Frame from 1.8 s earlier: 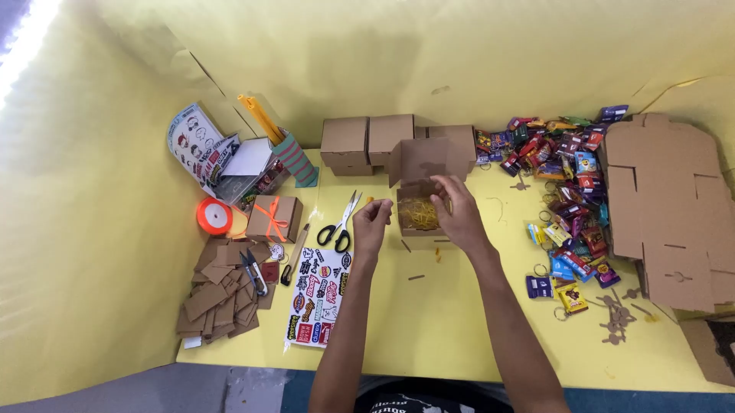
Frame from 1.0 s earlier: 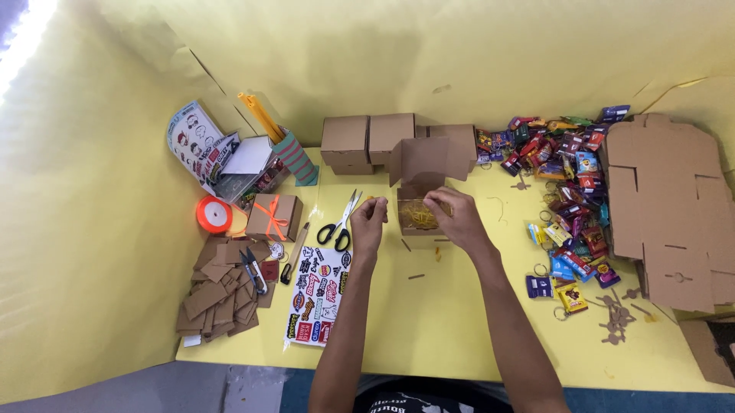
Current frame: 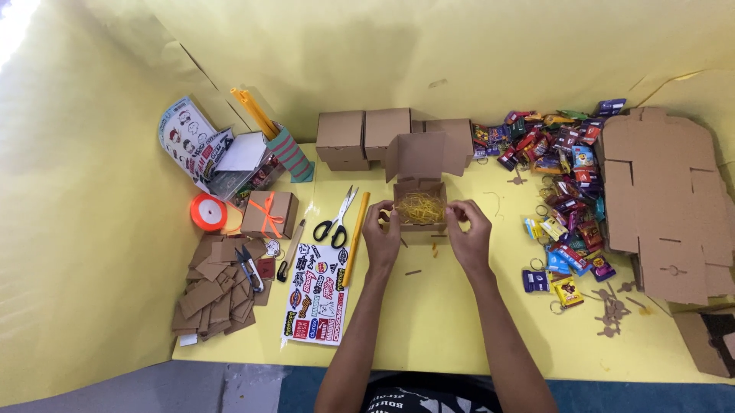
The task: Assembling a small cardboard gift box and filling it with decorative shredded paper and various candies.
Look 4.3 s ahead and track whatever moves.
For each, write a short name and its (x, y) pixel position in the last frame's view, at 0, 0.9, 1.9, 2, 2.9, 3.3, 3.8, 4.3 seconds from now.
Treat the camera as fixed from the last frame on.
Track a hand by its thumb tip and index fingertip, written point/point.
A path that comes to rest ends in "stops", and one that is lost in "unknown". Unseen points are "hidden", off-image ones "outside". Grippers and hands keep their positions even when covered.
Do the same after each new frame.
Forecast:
yellow paper strip: (434, 247) hidden (447, 221) (444, 215) (434, 207) (430, 205) stops
left hand: (392, 213)/(394, 202) (423, 225)/(411, 207) (407, 227)/(409, 222) (412, 228)/(417, 221) (422, 216)/(425, 211) (427, 215)/(430, 205) (426, 209)/(432, 214) (428, 209)/(433, 216)
right hand: (449, 210)/(445, 207) (435, 242)/(434, 243) (451, 216)/(445, 226) (448, 213)/(442, 223) (446, 200)/(440, 208) (436, 197)/(431, 206) (438, 187)/(442, 170) (429, 206)/(424, 207)

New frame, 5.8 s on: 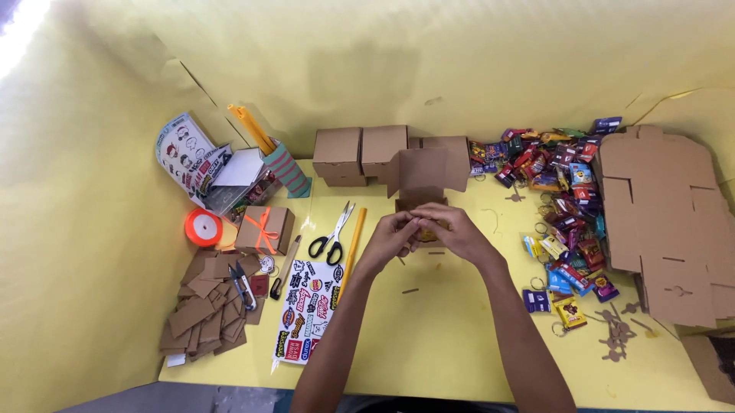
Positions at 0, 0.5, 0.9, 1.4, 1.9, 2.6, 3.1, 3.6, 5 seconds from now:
left hand: (418, 220)/(422, 227) (419, 230)/(424, 221) (417, 216)/(422, 219) (411, 216)/(414, 220) (411, 219)/(415, 220) (416, 220)/(422, 214) (412, 220)/(410, 215) (407, 220)/(407, 214) (407, 229)/(408, 223)
right hand: (421, 219)/(409, 213) (426, 210)/(418, 211) (421, 216)/(413, 205) (418, 214)/(417, 196) (429, 207)/(421, 201) (428, 206)/(425, 205) (417, 215)/(411, 216) (411, 220)/(408, 198) (412, 228)/(405, 213)

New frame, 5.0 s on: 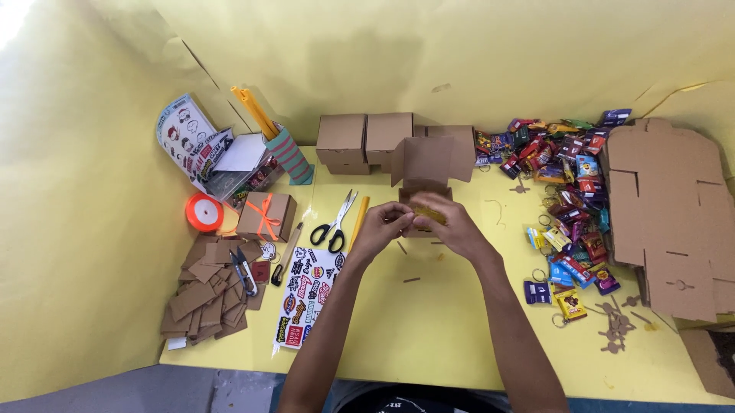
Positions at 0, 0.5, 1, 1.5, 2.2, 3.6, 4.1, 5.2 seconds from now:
left hand: (412, 217)/(413, 212) (410, 224)/(415, 208) (412, 219)/(416, 218) (408, 216)/(413, 218) (407, 213)/(409, 215) (396, 221)/(396, 194) (403, 215)/(411, 224) (398, 216)/(405, 222)
right hand: (417, 216)/(410, 201) (415, 216)/(407, 214) (417, 216)/(409, 204) (420, 210)/(420, 189) (415, 215)/(411, 198) (418, 209)/(411, 210) (432, 197)/(424, 187) (401, 223)/(399, 197)

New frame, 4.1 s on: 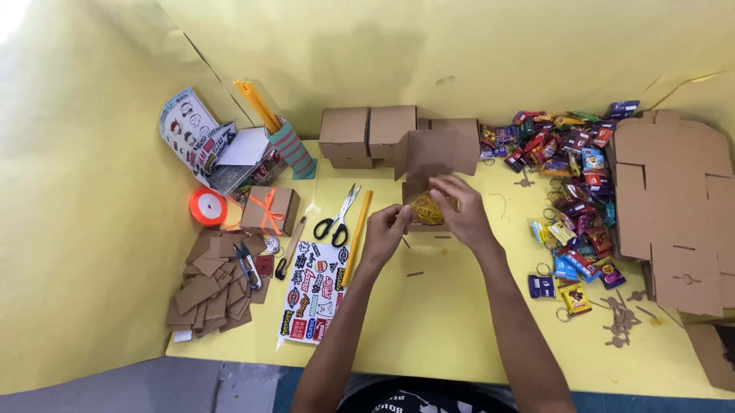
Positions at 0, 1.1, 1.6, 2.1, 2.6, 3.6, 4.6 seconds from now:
yellow paper strip: (418, 201) (406, 210) (416, 211) (408, 212) (413, 209) (407, 213) (401, 226)
left hand: (406, 208)/(414, 218) (401, 209)/(409, 215) (406, 230)/(416, 220) (406, 211)/(411, 222) (402, 212)/(407, 218) (403, 214)/(409, 224) (408, 234)/(414, 224)
right hand: (436, 190)/(428, 180) (404, 216)/(402, 191) (424, 205)/(417, 204) (413, 213)/(407, 191) (426, 200)/(417, 196) (418, 204)/(413, 187) (414, 211)/(407, 212)

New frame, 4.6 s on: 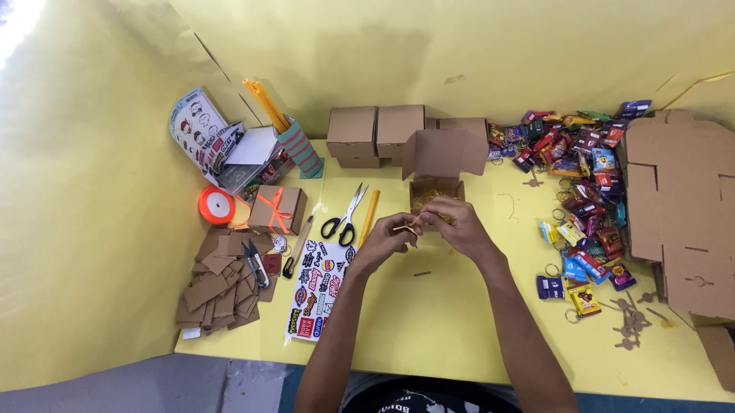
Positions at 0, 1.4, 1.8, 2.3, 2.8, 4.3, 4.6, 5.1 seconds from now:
yellow paper strip: (409, 226) (420, 210) (416, 210) (426, 201) (421, 206) (417, 210) (424, 204) (428, 197)
left hand: (416, 235)/(422, 224) (410, 214)/(414, 223) (413, 210)/(418, 218) (406, 212)/(408, 220) (416, 209)/(421, 210) (414, 214)/(419, 215) (403, 212)/(409, 214) (415, 202)/(414, 201)
right hand: (422, 211)/(415, 212) (432, 202)/(424, 201) (417, 215)/(407, 204) (439, 197)/(433, 197) (426, 200)/(420, 204) (424, 206)/(412, 205) (439, 196)/(433, 199) (440, 197)/(437, 195)

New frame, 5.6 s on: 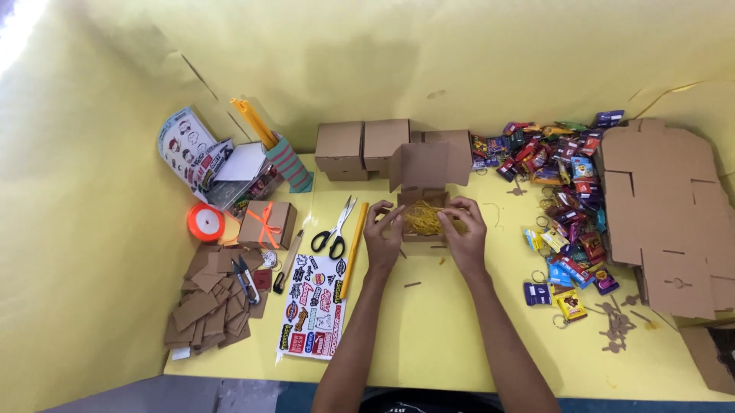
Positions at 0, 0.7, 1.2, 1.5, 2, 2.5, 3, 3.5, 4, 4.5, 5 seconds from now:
yellow paper strip: (442, 262) (442, 262) (442, 262) (442, 262) (438, 258) (446, 235) (432, 209) (427, 209) (425, 197) (433, 192) (427, 193)
left hand: (397, 214)/(403, 203) (394, 217)/(399, 218) (402, 215)/(407, 214) (401, 216)/(403, 214) (398, 215)/(402, 213) (382, 214)/(392, 211) (430, 212)/(427, 189) (422, 207)/(426, 209) (421, 215)/(420, 190) (419, 205)/(426, 211) (416, 201)/(423, 208)
right hand: (440, 213)/(440, 210) (453, 216)/(451, 205) (457, 213)/(455, 205) (459, 231)/(455, 228) (436, 260)/(437, 260) (448, 233)/(442, 232) (438, 210)/(432, 210) (432, 207)/(425, 210) (429, 192)/(423, 202) (454, 171)/(446, 167) (436, 179)/(433, 182)

